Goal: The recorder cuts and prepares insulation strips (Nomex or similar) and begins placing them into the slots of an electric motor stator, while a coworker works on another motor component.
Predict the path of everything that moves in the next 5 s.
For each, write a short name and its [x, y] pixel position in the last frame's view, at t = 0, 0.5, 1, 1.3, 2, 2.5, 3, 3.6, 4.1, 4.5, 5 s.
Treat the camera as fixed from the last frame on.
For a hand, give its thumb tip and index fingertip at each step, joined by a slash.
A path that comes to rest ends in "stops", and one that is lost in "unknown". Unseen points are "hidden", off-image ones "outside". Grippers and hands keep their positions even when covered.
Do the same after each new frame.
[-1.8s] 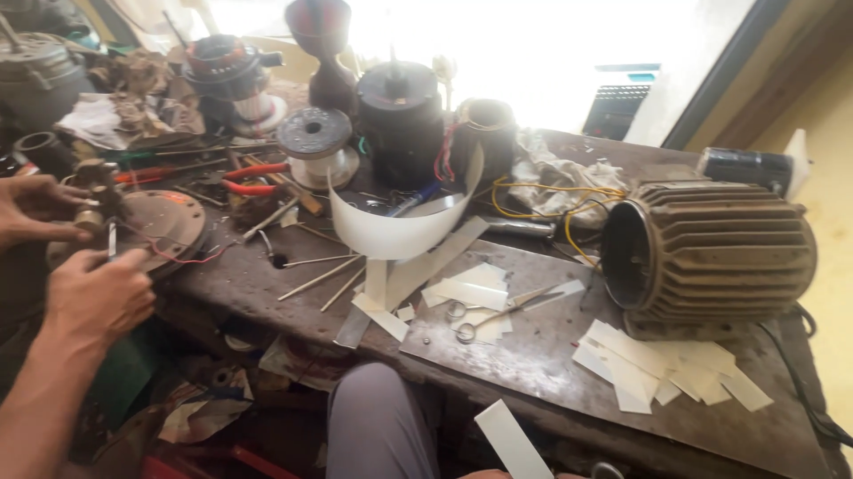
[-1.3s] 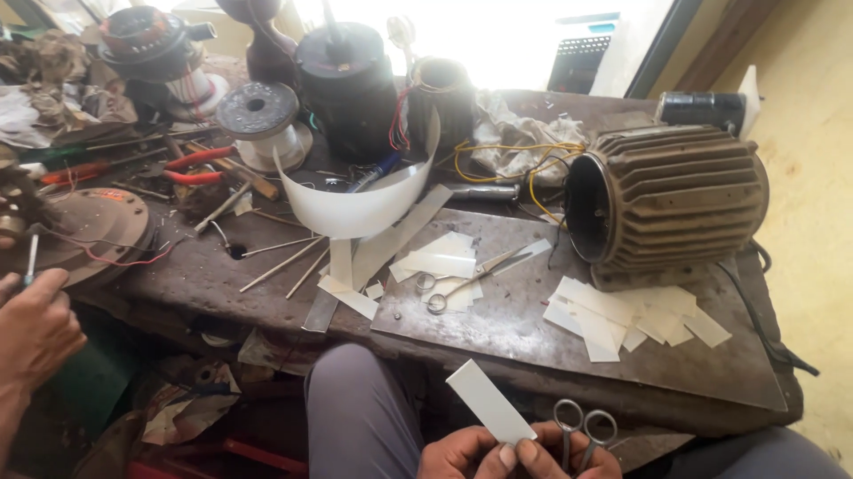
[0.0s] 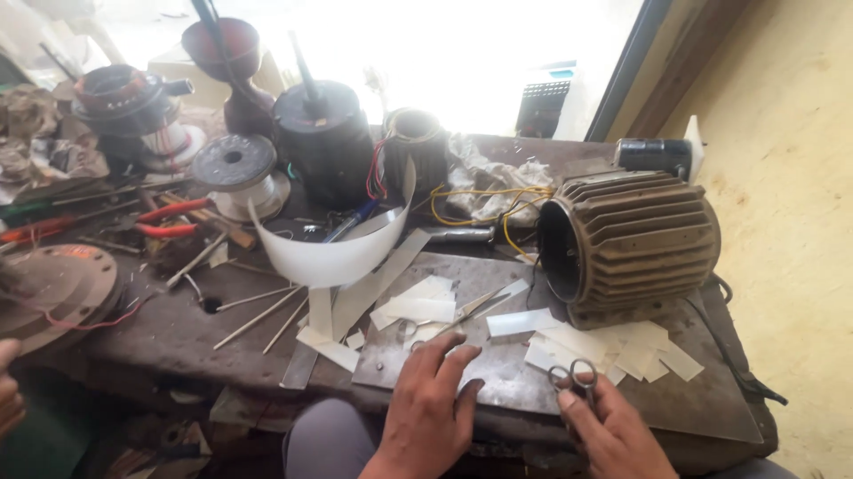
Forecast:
dark steel scissors: [577, 389] [573, 417] [569, 443] [554, 422] [544, 379] [514, 366] [512, 360] [514, 358] [503, 395] [498, 412] [505, 405]
white insulation strip: [520, 322] [526, 312] [509, 459] [497, 442] [465, 383] [457, 373] [455, 372] [456, 373] [478, 369] [508, 379] [520, 377]
left hand: [472, 385]/[472, 349] [495, 330]/[484, 328] [492, 466]/[500, 456] [495, 464]/[506, 459] [505, 462]/[495, 397] [495, 433]/[492, 387] [496, 418]/[488, 389] [497, 412]/[486, 386] [489, 434]/[491, 353] [490, 424]/[497, 364] [497, 434]/[501, 372]

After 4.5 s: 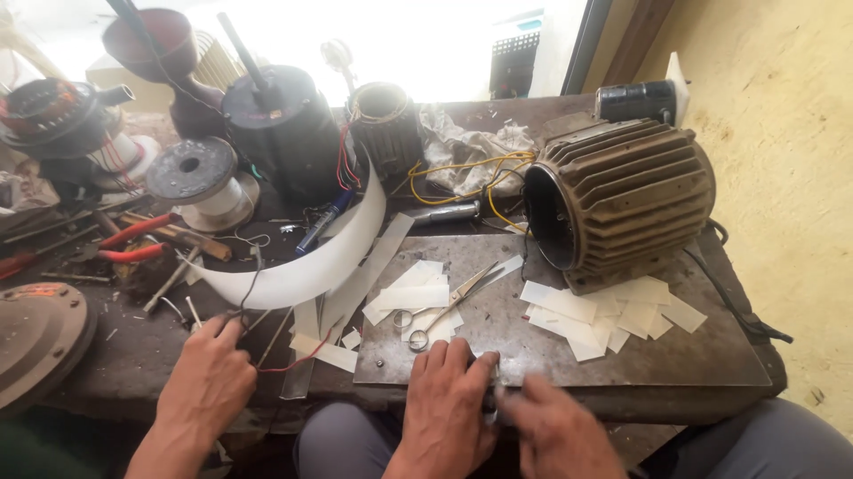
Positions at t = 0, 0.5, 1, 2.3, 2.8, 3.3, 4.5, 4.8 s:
dark steel scissors: [497, 399] [502, 390] [506, 408] hidden [556, 414] [549, 368] [500, 342] [505, 332]
white insulation strip: [504, 369] [514, 363] [514, 376] [535, 392] [503, 386] [449, 376] [444, 360] [443, 361]
left hand: [491, 415]/[491, 352] [499, 426]/[495, 361] [493, 419]/[494, 365] outside [453, 377]/[469, 361] [498, 449]/[489, 384] [490, 414]/[482, 374] [493, 419]/[473, 358]
right hand: [528, 416]/[496, 383] [534, 407]/[502, 378] [541, 428]/[506, 401] unknown

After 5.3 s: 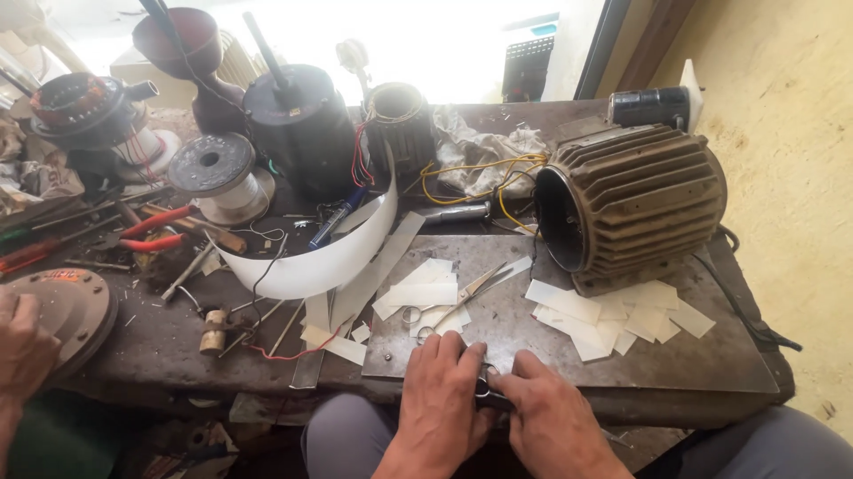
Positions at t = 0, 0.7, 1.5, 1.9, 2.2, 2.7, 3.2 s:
dark steel scissors: [490, 389] [492, 394] [492, 349] stops
white insulation strip: [497, 361] [498, 363] [477, 427] hidden hidden hidden hidden
left hand: [488, 404]/[481, 344] [482, 414]/[478, 361] [44, 391]/[55, 371] [33, 366]/[53, 352] [23, 365]/[49, 353] [413, 299]/[422, 267] [424, 293]/[414, 284]

